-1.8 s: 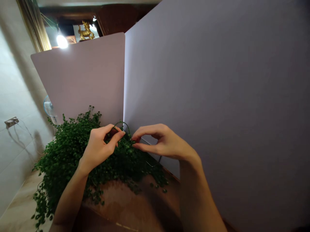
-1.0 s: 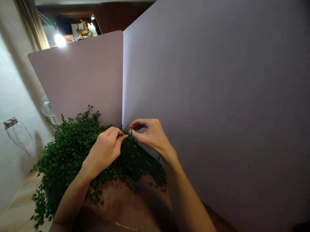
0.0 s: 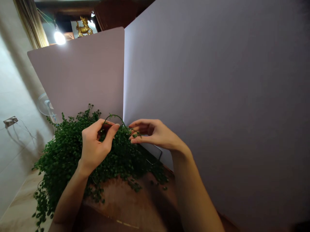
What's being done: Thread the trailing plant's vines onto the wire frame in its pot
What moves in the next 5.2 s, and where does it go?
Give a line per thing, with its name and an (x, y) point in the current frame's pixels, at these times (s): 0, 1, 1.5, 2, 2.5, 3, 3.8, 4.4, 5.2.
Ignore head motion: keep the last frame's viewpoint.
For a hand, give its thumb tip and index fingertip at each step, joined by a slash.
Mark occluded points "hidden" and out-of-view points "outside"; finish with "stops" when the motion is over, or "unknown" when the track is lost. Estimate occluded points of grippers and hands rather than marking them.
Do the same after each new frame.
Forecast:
left hand: (118, 126)/(115, 130) (120, 128)/(118, 131) (123, 129)/(120, 134) (115, 127)/(113, 130) (115, 127)/(113, 129) (117, 128)/(115, 131) stops
right hand: (133, 144)/(131, 130) (138, 119)/(140, 115) (137, 121)/(135, 121) (135, 130)/(145, 133) (132, 134)/(140, 127) (133, 124)/(133, 122) (124, 140)/(131, 140) (124, 137)/(128, 128) (125, 128)/(125, 128)

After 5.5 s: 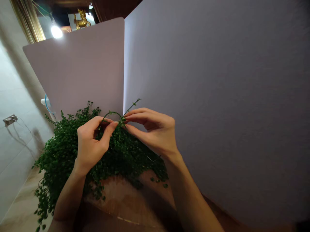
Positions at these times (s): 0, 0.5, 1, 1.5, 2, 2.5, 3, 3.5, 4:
bare branching green vine stem: (122, 118) (123, 118) (124, 120) (126, 120) (121, 117) (115, 139) (105, 141) (108, 145) (108, 145)
left hand: (115, 124)/(114, 126) (117, 125)/(115, 128) (118, 124)/(116, 128) (122, 125)/(121, 130) (114, 117)/(111, 122) (111, 136)/(110, 140) (101, 141)/(103, 144) (110, 147)/(109, 146) (106, 146)/(110, 148)
right hand: (127, 125)/(126, 123) (128, 121)/(126, 121) (126, 122)/(126, 120) (127, 122)/(125, 121) (134, 128)/(138, 130) (122, 145)/(123, 143) (109, 143)/(111, 145) (108, 146)/(109, 142) (109, 146)/(109, 145)

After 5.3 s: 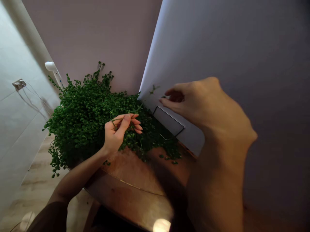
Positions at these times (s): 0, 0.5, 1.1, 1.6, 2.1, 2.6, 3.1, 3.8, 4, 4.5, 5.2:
bare branching green vine stem: (137, 110) (160, 63) (140, 73) (147, 48) (153, 67) (153, 78) (141, 72) (145, 63) (150, 81) (137, 66) (132, 65)
left hand: (130, 116)/(138, 118) (146, 70)/(144, 65) (119, 57)/(111, 60) (121, 61)/(106, 73) (140, 69)/(121, 70) (140, 84)/(150, 78) (145, 86)/(141, 82) (144, 87)/(136, 90) (144, 88)/(138, 92) (143, 86)/(134, 93) (143, 81)/(133, 89)

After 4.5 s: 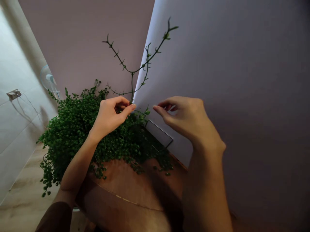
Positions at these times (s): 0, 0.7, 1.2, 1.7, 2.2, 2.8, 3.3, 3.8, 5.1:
bare branching green vine stem: (132, 89) (129, 89) (129, 84) (131, 87) (133, 87) (141, 91) (142, 93) (138, 88) (121, 81)
left hand: (137, 105)/(130, 110) (138, 102)/(129, 107) (138, 101)/(129, 108) (136, 103)/(130, 109) (137, 104)/(131, 110) (143, 109)/(137, 114) (143, 110)/(138, 114) (135, 106)/(130, 111) (128, 99)/(122, 104)
right hand: (157, 109)/(158, 111) (152, 112)/(143, 114) (164, 107)/(162, 108) (145, 109)/(147, 113) (148, 112)/(144, 114) (152, 109)/(151, 113) (151, 108)/(151, 112) unknown

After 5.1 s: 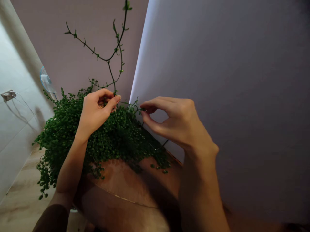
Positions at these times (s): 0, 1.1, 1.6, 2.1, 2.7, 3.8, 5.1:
bare branching green vine stem: (114, 81) (111, 81) (113, 81) (115, 82) (111, 78) (117, 77) (114, 74)
left hand: (122, 98)/(116, 103) (117, 99)/(111, 105) (119, 98)/(113, 104) (122, 100)/(115, 105) (120, 97)/(111, 103) (127, 99)/(119, 105) (131, 94)/(120, 102)
right hand: (146, 112)/(139, 113) (155, 112)/(161, 115) (132, 114)/(142, 103) (147, 107)/(143, 106) (143, 113)/(149, 110) (143, 98)/(145, 95) (150, 106)/(164, 99)

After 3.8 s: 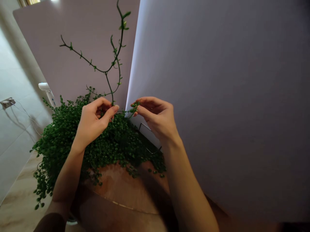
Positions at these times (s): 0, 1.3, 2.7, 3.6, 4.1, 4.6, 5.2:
bare branching green vine stem: (111, 90) (108, 88) (120, 100) (102, 87) (107, 88) (111, 90) (116, 97)
left hand: (120, 108)/(113, 114) (122, 105)/(113, 112) (134, 110)/(125, 117) (118, 99)/(112, 108) (123, 102)/(116, 110) (127, 105)/(119, 113) (129, 108)/(122, 113)
right hand: (134, 108)/(136, 104) (139, 115)/(151, 109) (141, 109)/(137, 110) (133, 113)/(135, 111) (136, 104)/(137, 99) (142, 102)/(138, 101) (138, 106)/(135, 107)

